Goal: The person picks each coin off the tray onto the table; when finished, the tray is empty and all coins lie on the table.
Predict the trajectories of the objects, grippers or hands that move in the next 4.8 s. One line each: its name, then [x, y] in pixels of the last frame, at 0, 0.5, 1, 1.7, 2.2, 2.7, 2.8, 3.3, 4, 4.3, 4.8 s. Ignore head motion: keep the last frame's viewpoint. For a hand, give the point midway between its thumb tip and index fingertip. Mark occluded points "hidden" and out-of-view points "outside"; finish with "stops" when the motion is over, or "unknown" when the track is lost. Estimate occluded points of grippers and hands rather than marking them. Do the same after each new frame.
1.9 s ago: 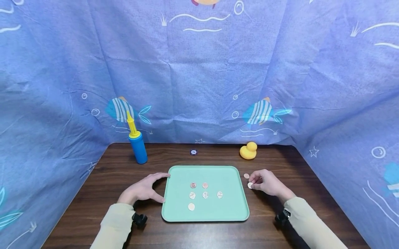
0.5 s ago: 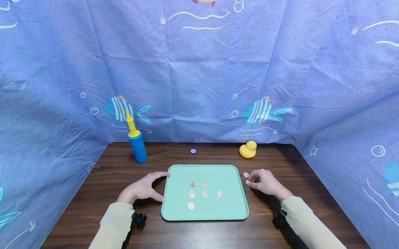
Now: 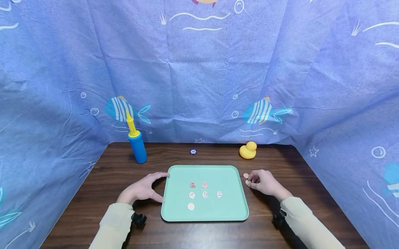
copper coin: [204, 185] [204, 185] [204, 185] [204, 185] [204, 185] [204, 185] [204, 184] [204, 185] [209, 185] [215, 183] [232, 179]
right hand: [250, 185] [241, 179] [219, 182] [203, 187] [201, 187] [201, 187] [202, 187] [202, 187] [208, 187] [214, 185] [232, 180]

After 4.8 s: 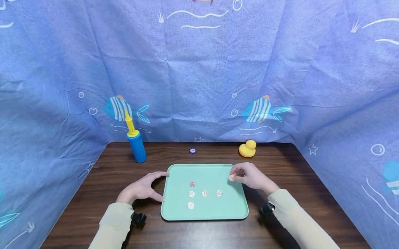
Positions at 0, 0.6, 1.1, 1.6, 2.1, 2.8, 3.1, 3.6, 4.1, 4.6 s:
copper coin: [231, 178] [247, 180] [256, 183] stops
right hand: [231, 179] [248, 181] [257, 184] [256, 184] [256, 183] [256, 183] [255, 181] [234, 176] [209, 180] [191, 186]

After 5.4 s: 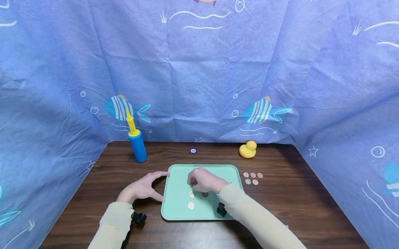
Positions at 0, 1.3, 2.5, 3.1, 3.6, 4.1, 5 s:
copper coin: [191, 185] [202, 184] [249, 180] [262, 182] [262, 182] [262, 182] hidden
right hand: [191, 187] [201, 185] [251, 180] [263, 184] [264, 184] [263, 183] [235, 182]

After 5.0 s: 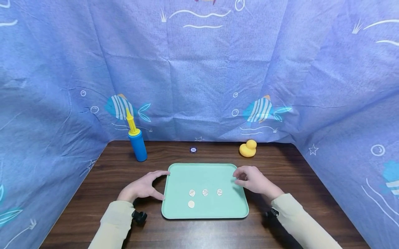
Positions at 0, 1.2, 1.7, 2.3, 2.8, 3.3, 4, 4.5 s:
silver coin: [219, 192] [219, 191] [219, 192] [218, 192] [219, 191] [222, 191] [235, 187] [249, 187]
right hand: [235, 181] [217, 193] [218, 193] [218, 194] [218, 194] [222, 193] [236, 189] [250, 188]

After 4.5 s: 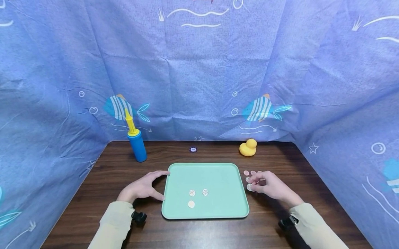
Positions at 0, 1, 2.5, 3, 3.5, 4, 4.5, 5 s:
right hand: [250, 188] [253, 192] [251, 190] [251, 190] [250, 186] [224, 186] [205, 196] [203, 197]

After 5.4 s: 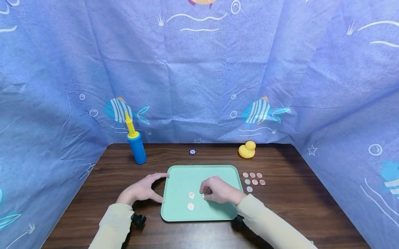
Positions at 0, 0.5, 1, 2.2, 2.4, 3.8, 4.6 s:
silver coin: [203, 196] [203, 195] [204, 195] [211, 193] [216, 192] [255, 189] [257, 192]
right hand: [203, 198] [202, 198] [203, 198] [210, 195] [214, 194] [256, 189] [259, 192]

